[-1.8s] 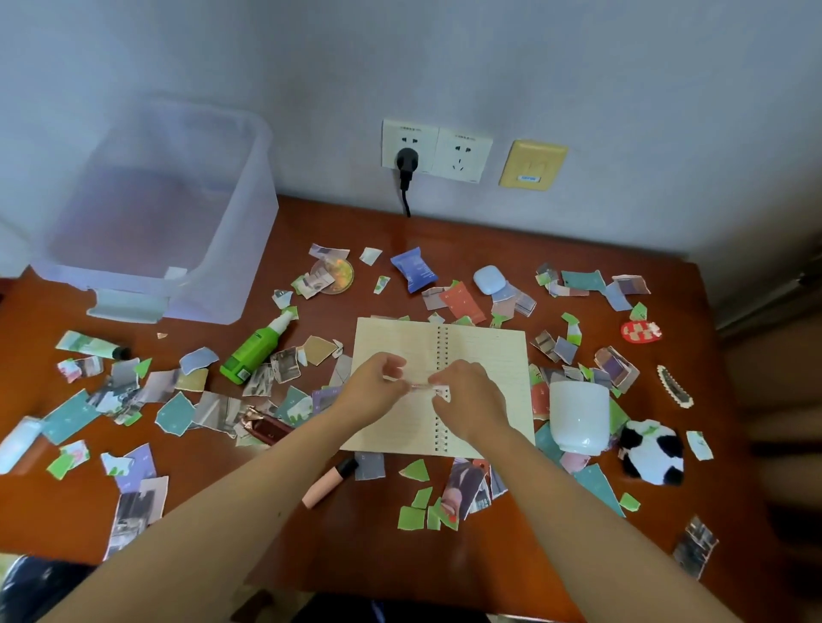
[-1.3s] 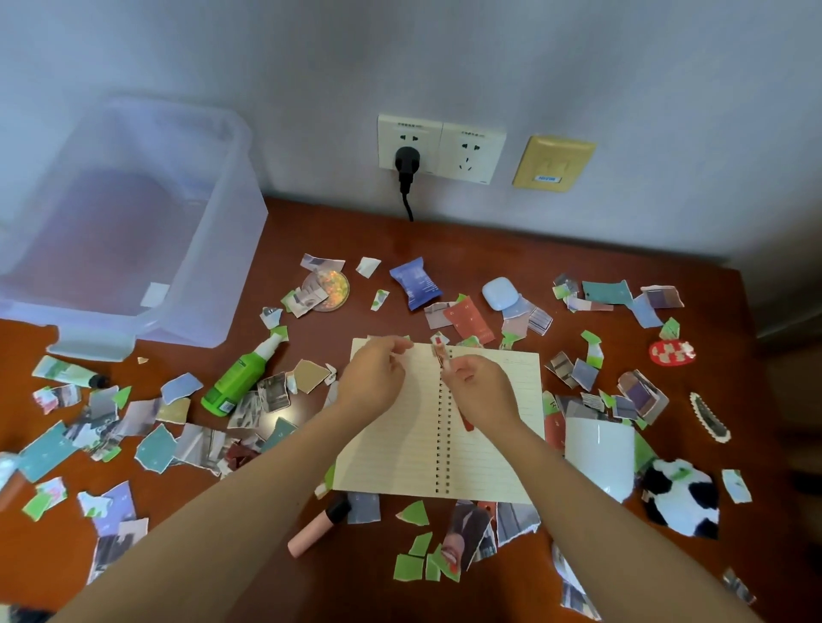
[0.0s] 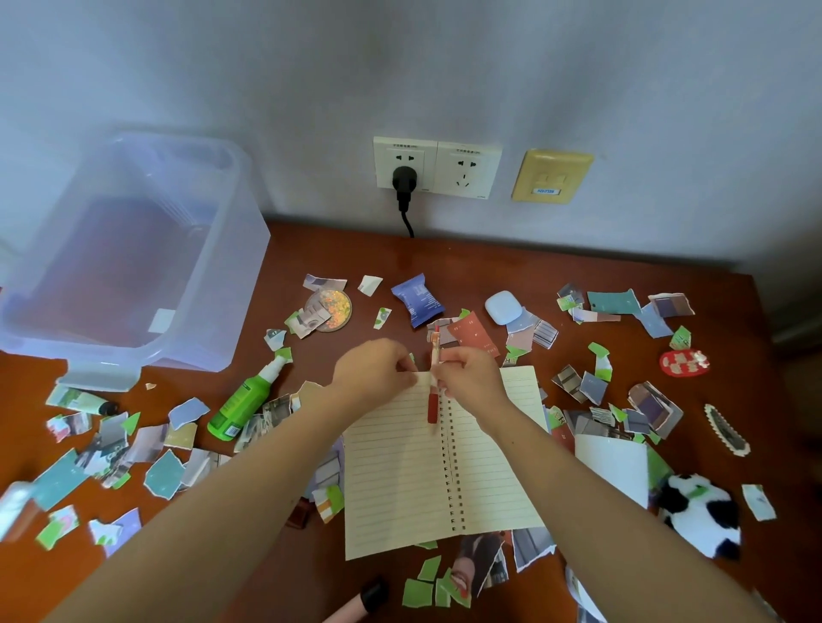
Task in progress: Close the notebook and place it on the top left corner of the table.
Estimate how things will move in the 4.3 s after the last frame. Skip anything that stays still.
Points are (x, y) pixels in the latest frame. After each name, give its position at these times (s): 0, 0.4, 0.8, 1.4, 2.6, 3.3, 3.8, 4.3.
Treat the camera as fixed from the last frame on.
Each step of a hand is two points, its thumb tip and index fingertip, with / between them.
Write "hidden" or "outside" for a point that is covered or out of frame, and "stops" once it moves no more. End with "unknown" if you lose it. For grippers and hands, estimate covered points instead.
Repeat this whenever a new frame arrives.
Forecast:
red and pink pen: (434, 379) (432, 380) (431, 385) (428, 407) (446, 365) (461, 370) (413, 317) (331, 319)
spiral notebook: (448, 452) (447, 450) (448, 451) (442, 454) (491, 447) (496, 451) (454, 417) (394, 430)
left hand: (414, 372)/(411, 375) (417, 364)/(416, 371) (408, 365)/(407, 377) (405, 362)/(405, 374) (461, 412)/(456, 388) (475, 396)/(465, 389) (430, 358)/(427, 353) (359, 386)/(353, 378)
right hand: (436, 371)/(426, 364) (430, 368)/(425, 362) (429, 377)/(433, 362) (431, 398)/(436, 375) (489, 418)/(541, 373) (498, 396)/(544, 378) (490, 387)/(490, 379) (434, 394)/(439, 383)

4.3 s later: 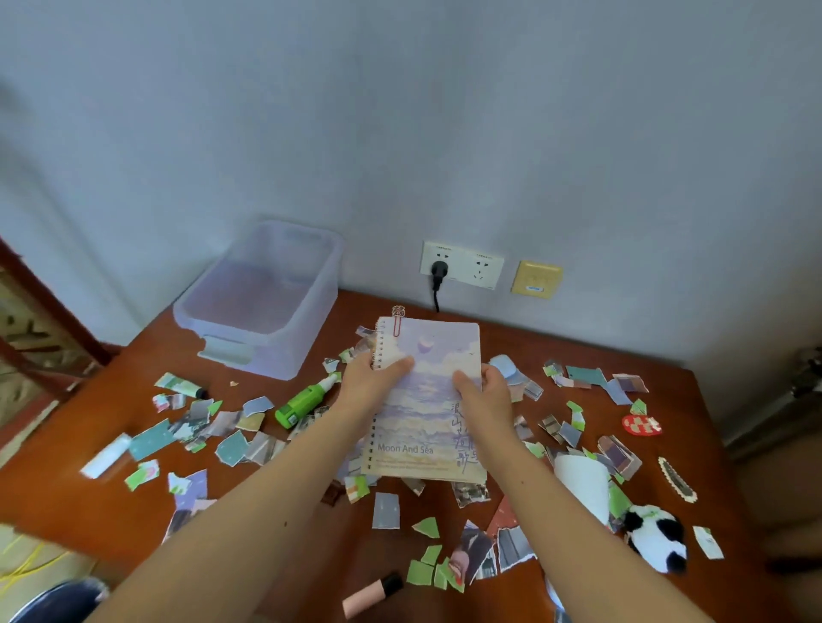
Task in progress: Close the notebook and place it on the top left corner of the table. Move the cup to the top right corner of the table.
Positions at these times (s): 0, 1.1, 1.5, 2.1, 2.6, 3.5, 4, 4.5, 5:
red and pink pen: (398, 320) (118, 239) (87, 214) (164, 239) (218, 256) (168, 232) hidden hidden hidden
spiral notebook: (425, 399) (149, 313) (101, 269) (171, 280) (217, 293) (209, 291) stops
left hand: (411, 358)/(405, 358) (130, 273)/(127, 279) (84, 253)/(87, 248) (148, 274)/(154, 258) (197, 289)/(207, 274) (161, 253)/(164, 240) (203, 271)/(210, 262) (338, 352)/(343, 344) (476, 413)/(482, 406)
right hand: (455, 371)/(458, 369) (197, 300)/(194, 293) (141, 266)/(149, 253) (186, 277)/(203, 274) (224, 286)/(259, 285) (176, 241)/(186, 231) (260, 276)/(262, 264) (389, 365)/(389, 353) (540, 436)/(537, 421)

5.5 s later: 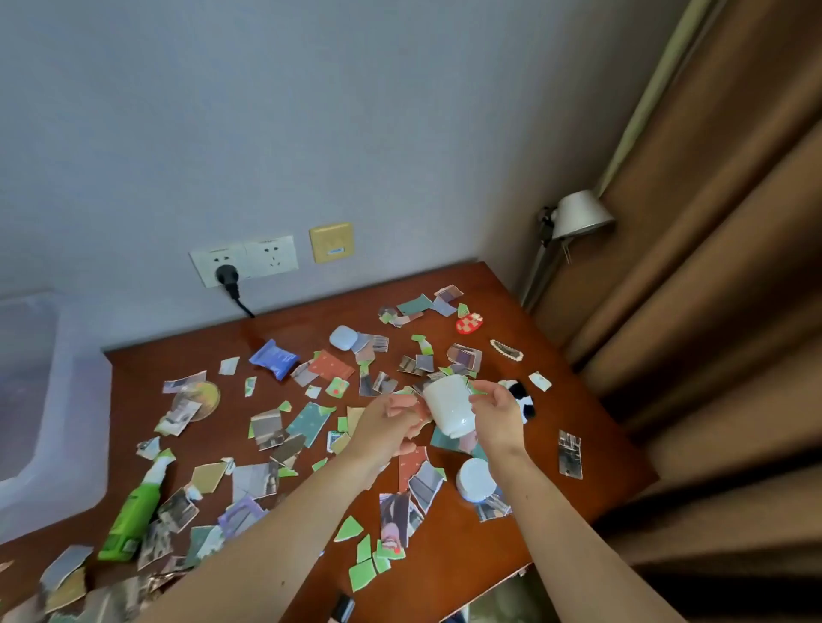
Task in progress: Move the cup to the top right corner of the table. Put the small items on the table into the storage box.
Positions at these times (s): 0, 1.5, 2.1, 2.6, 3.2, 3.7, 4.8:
white mug: (451, 405) (450, 314) (471, 270) (474, 267) stops
red checkered hair clip: (469, 324) (469, 324) (469, 324) (469, 324) (469, 324) (475, 317) (468, 300)
pearl-edged hair clip: (506, 349) (506, 349) (506, 349) (506, 349) (506, 349) (506, 349) (498, 304)
left hand: (421, 412)/(420, 400) (487, 295)/(453, 293) (495, 265)/(480, 245) (500, 258)/(475, 242) (481, 286)/(467, 268) (476, 314)/(470, 304) (470, 304)/(468, 303)
right hand: (484, 398)/(475, 379) (488, 281)/(485, 290) (499, 250)/(493, 252) (496, 254)/(492, 253) (504, 275)/(506, 278) (496, 333)/(494, 325) (491, 303)/(483, 303)

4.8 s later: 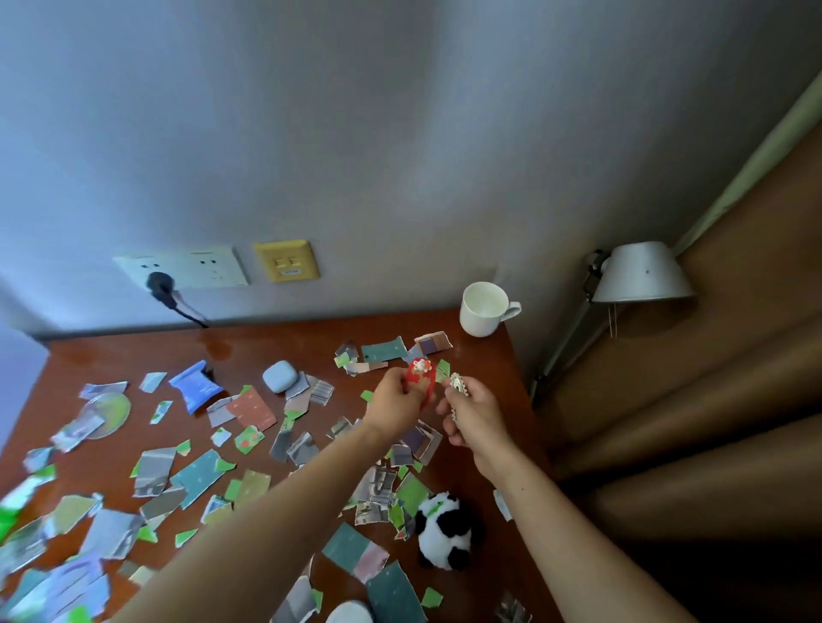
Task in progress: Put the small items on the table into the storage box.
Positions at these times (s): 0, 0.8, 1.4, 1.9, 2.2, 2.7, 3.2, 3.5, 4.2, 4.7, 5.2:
red checkered hair clip: (419, 378) (112, 393) outside outside outside stops
pearl-edged hair clip: (457, 393) (154, 406) outside outside outside (3, 370) stops
left hand: (420, 383)/(420, 380) (82, 406)/(97, 411) outside outside outside outside outside outside outside outside outside
right hand: (447, 389)/(438, 386) (145, 396)/(134, 399) outside outside outside/(0, 346) outside outside outside outside outside/(23, 616) outside

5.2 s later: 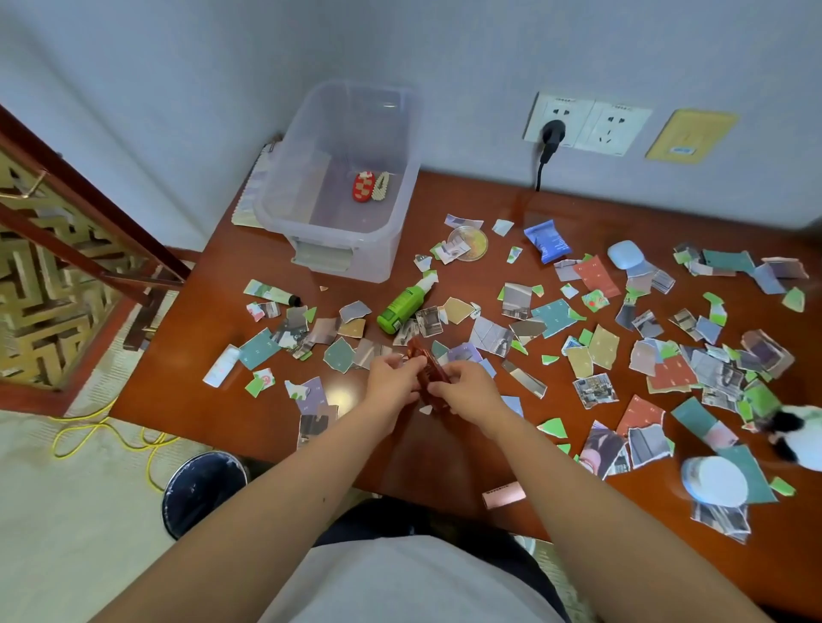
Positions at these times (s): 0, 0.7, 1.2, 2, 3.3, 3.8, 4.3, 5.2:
long dark red hair clip: (428, 372) (471, 415) (463, 467) (416, 329) (357, 186) (349, 174) (350, 184) (350, 184)
pink tube with black cap: (505, 495) (505, 495) (506, 497) (479, 329) (377, 170) (372, 173) (376, 180) (376, 180)
left hand: (424, 359)/(409, 357) (490, 409)/(490, 409) (485, 459)/(480, 458) (437, 311)/(435, 322) (351, 174)/(345, 159) (343, 149)/(353, 153) (294, 169)/(301, 153) (215, 307)/(224, 293)
right hand: (431, 385)/(431, 383) (501, 504)/(501, 470) (518, 495)/(505, 482) (466, 300)/(462, 332) (367, 146)/(359, 168) (368, 161)/(355, 172) (327, 173)/(314, 167) (265, 291)/(264, 285)

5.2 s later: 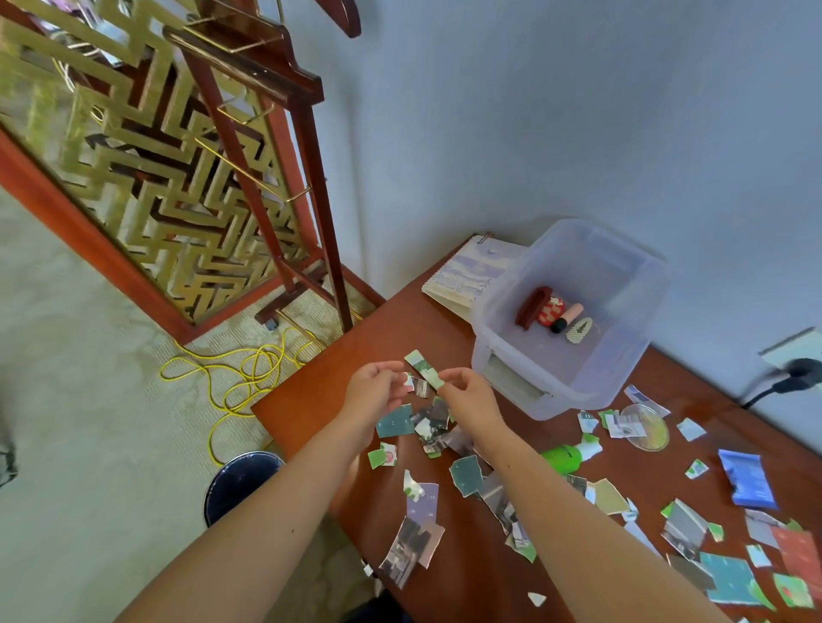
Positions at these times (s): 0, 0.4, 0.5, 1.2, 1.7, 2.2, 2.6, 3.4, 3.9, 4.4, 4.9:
small white tube: hidden (387, 399) (387, 399) (373, 389) (422, 312) (548, 298) (549, 311) (553, 346) stops
pale green cream tube with black cap: (426, 371) (425, 370) (422, 369) (419, 360) (481, 294) (591, 321) (587, 331) (582, 346) (579, 356) stops
left hand: (390, 376)/(403, 366) (389, 398)/(395, 381) (382, 411)/(387, 385) (380, 385)/(380, 373) (424, 297)/(431, 295) (545, 291)/(565, 289) (554, 303)/(564, 306) (570, 293)/(575, 315) (588, 302)/(601, 305) (583, 445)/(589, 442) (561, 455)/(557, 432)
right hand: (438, 383)/(438, 375) (427, 381)/(430, 358) (426, 379)/(429, 351) (418, 369)/(420, 357) (471, 293)/(454, 299) (586, 302)/(572, 306) (584, 327)/(580, 318) (601, 308)/(564, 314) (654, 361)/(655, 336) (629, 455)/(620, 436) (602, 461)/(573, 462)

